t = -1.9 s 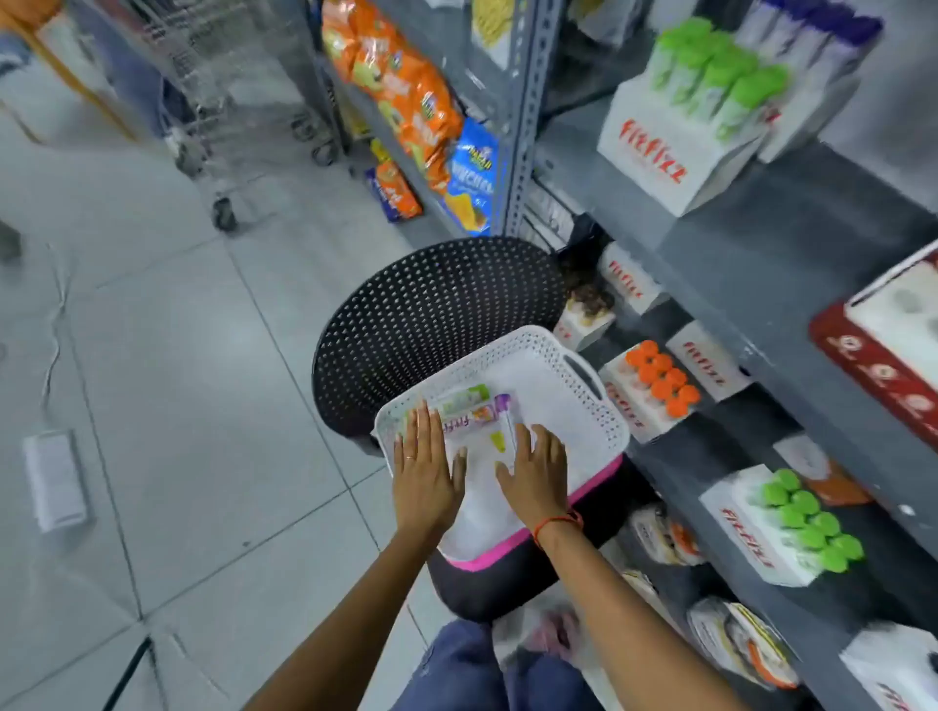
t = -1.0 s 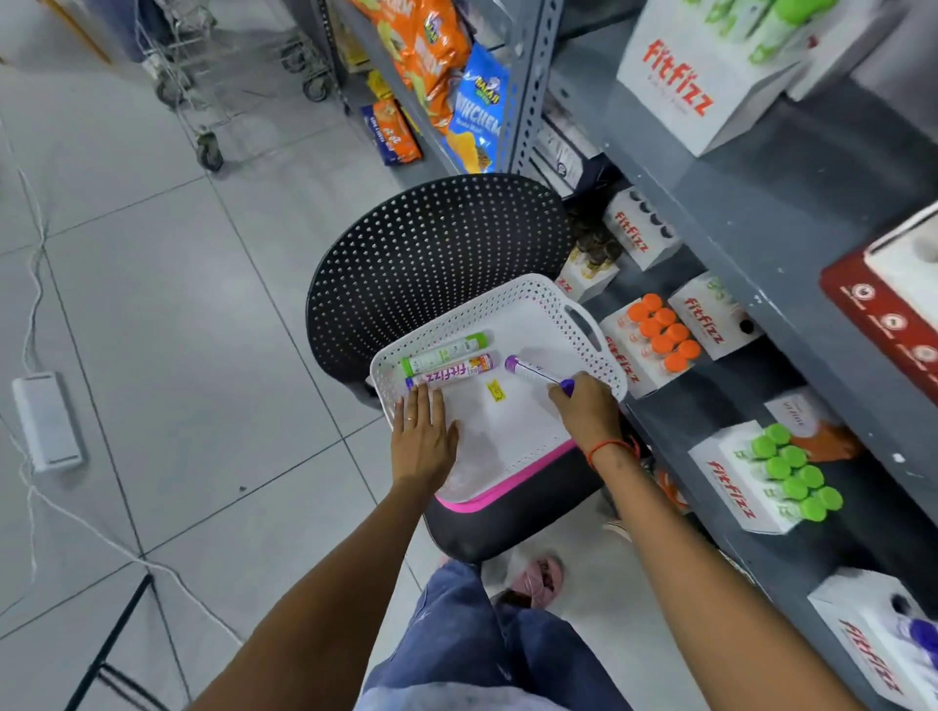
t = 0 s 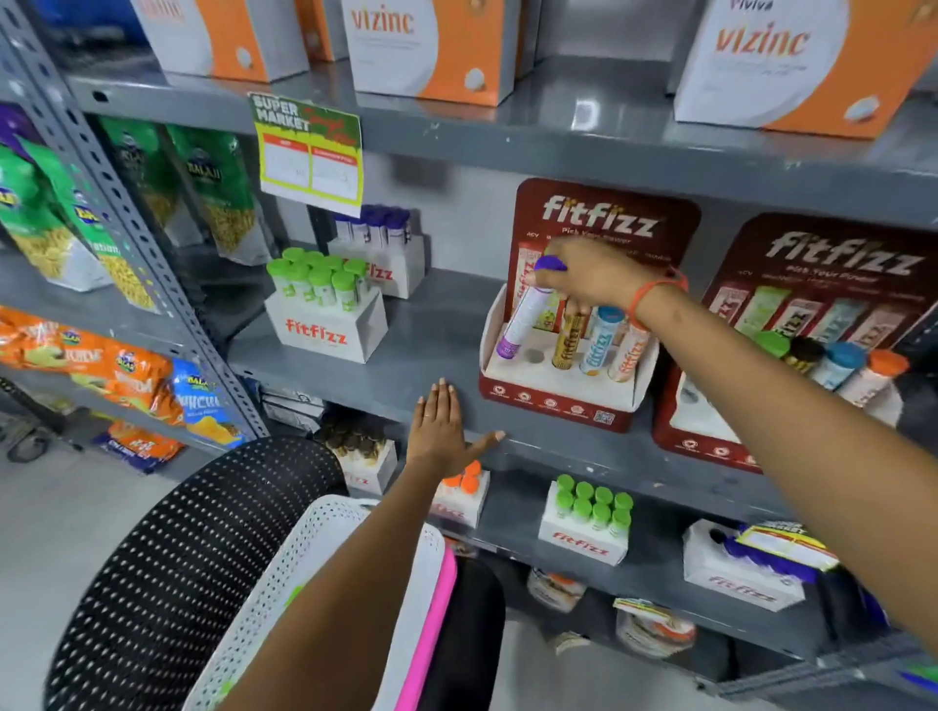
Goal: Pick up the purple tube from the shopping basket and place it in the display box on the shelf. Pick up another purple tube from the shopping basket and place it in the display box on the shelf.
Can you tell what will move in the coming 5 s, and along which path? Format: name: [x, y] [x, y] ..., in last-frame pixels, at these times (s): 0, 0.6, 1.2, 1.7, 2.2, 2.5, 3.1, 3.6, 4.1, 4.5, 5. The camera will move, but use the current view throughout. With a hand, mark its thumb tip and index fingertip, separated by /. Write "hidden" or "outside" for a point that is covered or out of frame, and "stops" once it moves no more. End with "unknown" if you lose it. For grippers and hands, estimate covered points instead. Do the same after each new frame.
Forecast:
white tube with purple cap: [267, 663] [267, 663] [267, 663] [267, 663] [267, 663] [267, 663] [276, 654] [426, 514] [642, 403] [727, 384] [739, 359]
left hand: [498, 432]/[450, 383] [499, 431]/[453, 381] [500, 429]/[454, 380] [500, 427]/[453, 379] [339, 605]/[295, 589] outside outside [394, 541]/[364, 520] [551, 447]/[505, 413] [563, 446]/[514, 415] [566, 445]/[514, 412]
right hand: [528, 279]/[545, 279] [536, 278]/[540, 267] [522, 288]/[514, 265] [515, 290]/[510, 252] [344, 541]/[343, 528] [272, 680]/[256, 677] [283, 676]/[274, 658] [434, 500]/[421, 479] [637, 372]/[638, 369] [750, 351]/[741, 330] [752, 326]/[756, 306]

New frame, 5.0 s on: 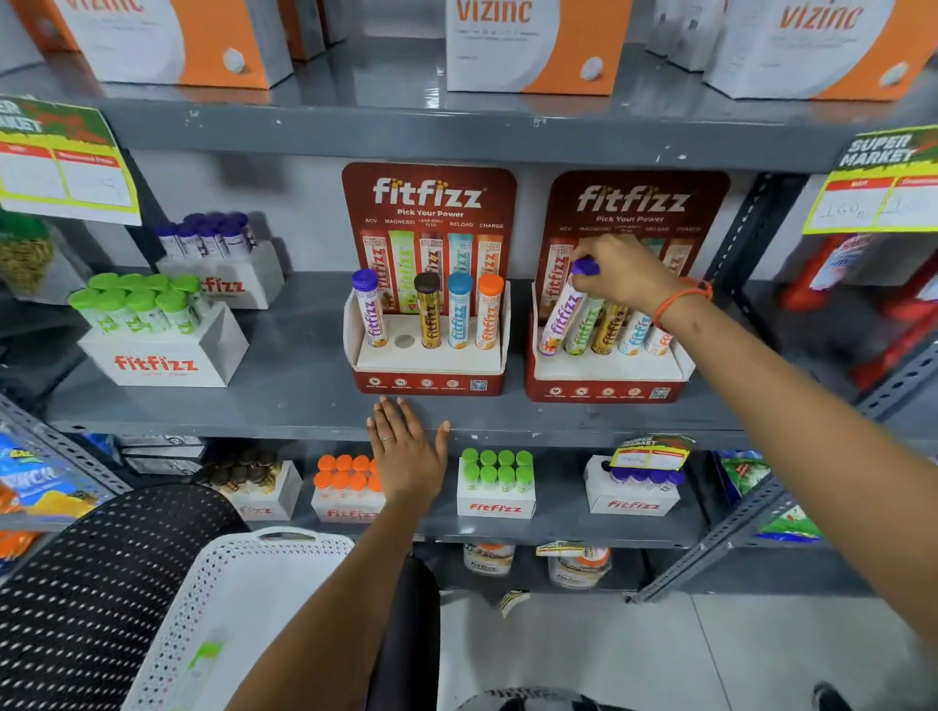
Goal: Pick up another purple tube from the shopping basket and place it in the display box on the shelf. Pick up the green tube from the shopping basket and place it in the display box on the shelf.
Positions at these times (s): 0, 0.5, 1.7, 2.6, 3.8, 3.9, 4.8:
white tube with green cap: [191, 682] [191, 682] [191, 682] [188, 694] [390, 303] [396, 300] [399, 301]
left hand: [443, 420]/[394, 401] [444, 423]/[396, 399] outside outside [367, 447]/[325, 393] [366, 445]/[327, 392] [373, 442]/[328, 391]
right hand: [573, 275]/[575, 257] [550, 289]/[547, 272] [227, 699]/[222, 673] [193, 708]/[168, 696] [378, 282]/[382, 280] [385, 266]/[384, 259] [375, 279]/[390, 257]

